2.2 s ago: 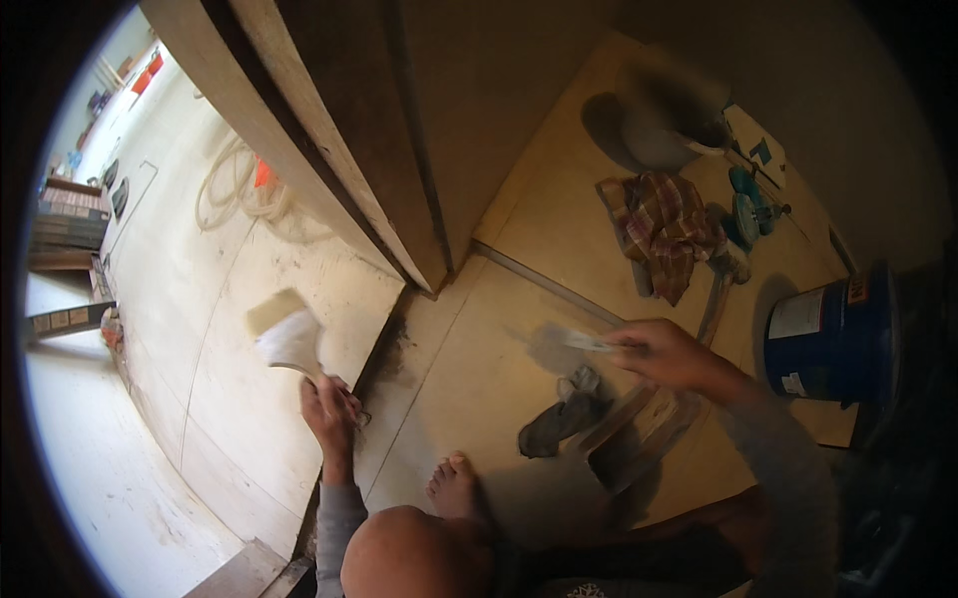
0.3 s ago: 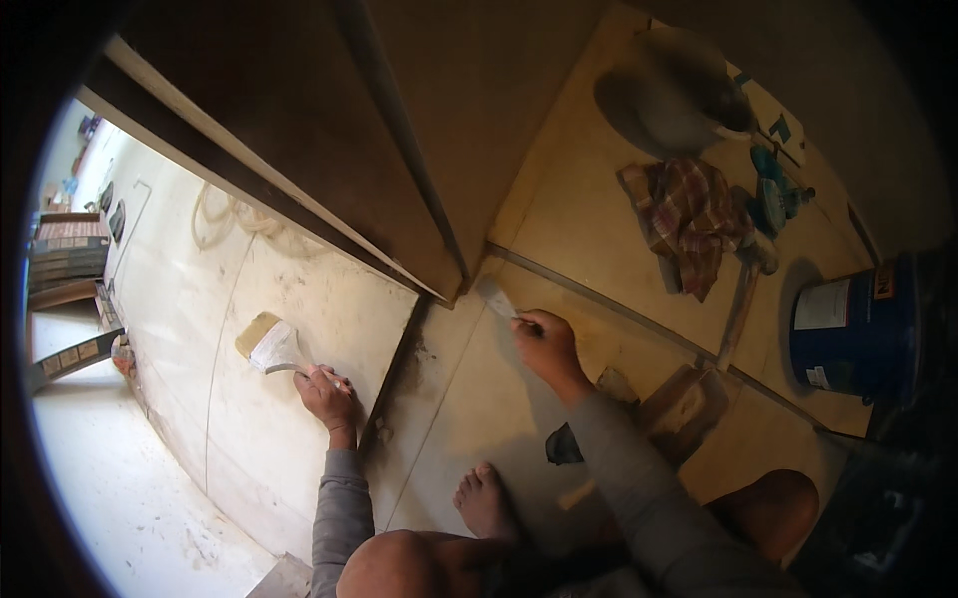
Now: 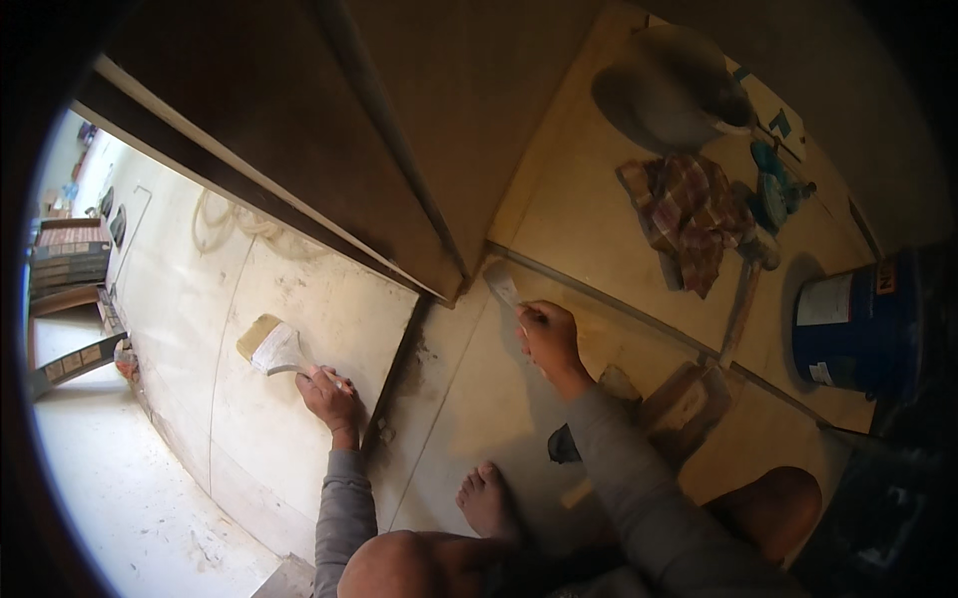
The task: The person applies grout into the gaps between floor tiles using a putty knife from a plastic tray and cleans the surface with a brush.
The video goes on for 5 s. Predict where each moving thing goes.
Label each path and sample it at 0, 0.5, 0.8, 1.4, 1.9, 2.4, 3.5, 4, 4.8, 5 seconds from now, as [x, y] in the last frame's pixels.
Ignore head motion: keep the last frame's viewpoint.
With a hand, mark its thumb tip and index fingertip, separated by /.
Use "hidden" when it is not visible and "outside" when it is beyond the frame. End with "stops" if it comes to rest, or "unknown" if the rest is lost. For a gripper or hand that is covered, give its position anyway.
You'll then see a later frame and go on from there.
metal putty knife: [513, 300] [508, 296] [510, 303] [496, 302] [501, 316] [470, 301] [485, 293] [494, 295] [477, 323] [477, 308]
right hand: [519, 307]/[517, 313] [508, 309]/[506, 313] [510, 313]/[506, 317] [496, 315]/[491, 314] [493, 340]/[499, 323] [475, 313]/[473, 300] [480, 310]/[477, 294] [494, 321]/[497, 300] [475, 336]/[466, 335] [477, 326]/[470, 320]

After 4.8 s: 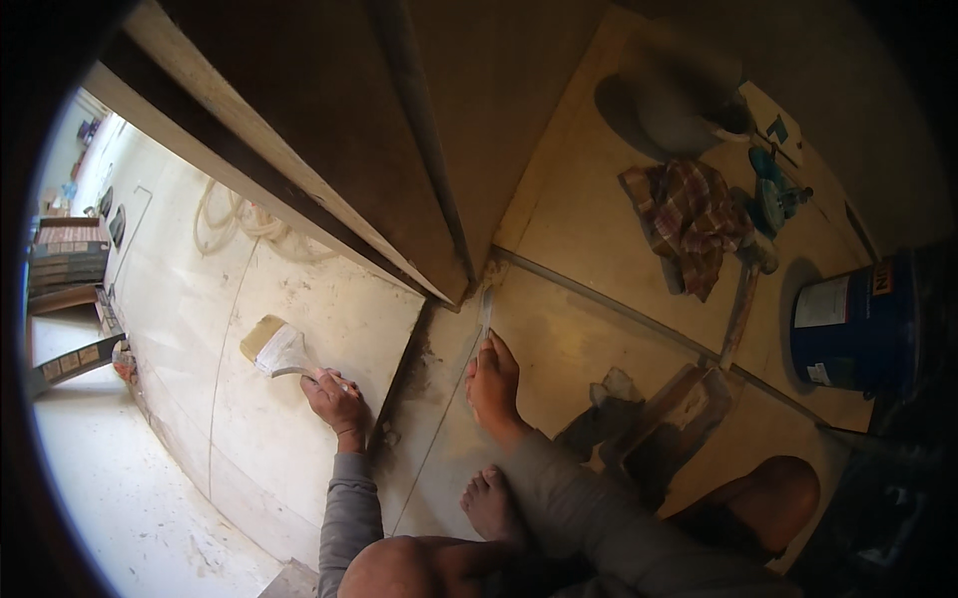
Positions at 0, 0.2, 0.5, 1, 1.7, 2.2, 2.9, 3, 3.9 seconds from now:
metal putty knife: [486, 323] [486, 308] [537, 305] [544, 292] [487, 291] [483, 304] [508, 297] [534, 294] [528, 278]
right hand: [484, 336]/[475, 335] [486, 326]/[479, 320] [550, 318]/[544, 319] [548, 296]/[545, 308] [489, 300]/[489, 283] [483, 318]/[485, 299] [521, 311]/[518, 302] [538, 310]/[534, 303] [539, 293]/[534, 286]

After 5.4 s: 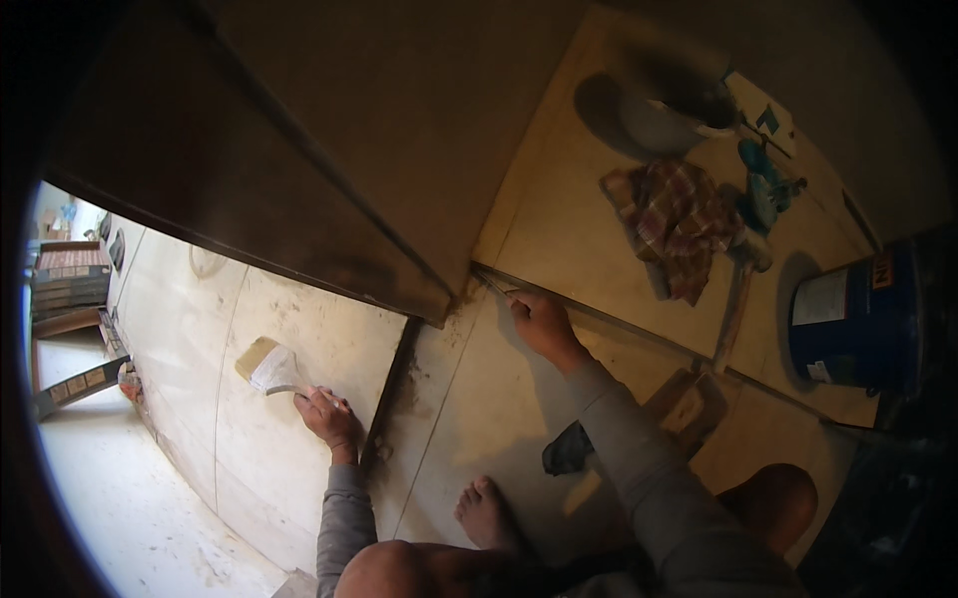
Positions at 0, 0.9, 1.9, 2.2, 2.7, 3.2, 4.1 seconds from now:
metal putty knife: [501, 293] [482, 329] [478, 328] [489, 315] [455, 341] [469, 339] [472, 333]
right hand: [518, 304]/[511, 301] [493, 334]/[488, 340] [491, 336]/[488, 331] [501, 326]/[496, 323] [466, 352]/[460, 353] [479, 351]/[470, 348] [482, 339]/[471, 341]

